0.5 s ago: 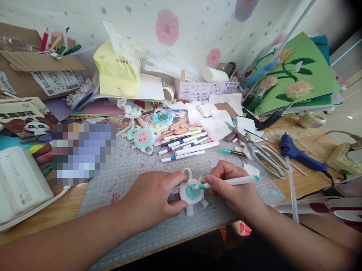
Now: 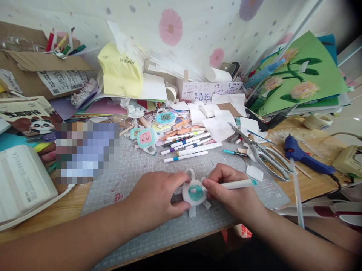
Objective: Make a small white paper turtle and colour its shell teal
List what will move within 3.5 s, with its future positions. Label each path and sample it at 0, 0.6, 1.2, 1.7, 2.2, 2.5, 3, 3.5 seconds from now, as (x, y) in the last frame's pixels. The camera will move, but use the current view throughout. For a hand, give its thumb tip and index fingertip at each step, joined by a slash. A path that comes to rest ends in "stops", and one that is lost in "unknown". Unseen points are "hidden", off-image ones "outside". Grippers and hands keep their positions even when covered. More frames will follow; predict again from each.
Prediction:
white marker with teal ends: (227, 186) (230, 180) (234, 178) (229, 182) (230, 179) (234, 176) (256, 163) (218, 161)
left hand: (189, 204)/(189, 185) (188, 205)/(189, 186) (188, 205)/(189, 186) (188, 205)/(189, 185) (187, 205)/(189, 186) (186, 206)/(189, 187) (177, 170)/(176, 168) (178, 173)/(187, 159)
right hand: (202, 180)/(215, 189) (208, 173)/(219, 184) (212, 172)/(223, 182) (207, 174)/(218, 184) (209, 172)/(220, 182) (213, 169)/(224, 179) (241, 157)/(241, 163) (219, 157)/(218, 163)

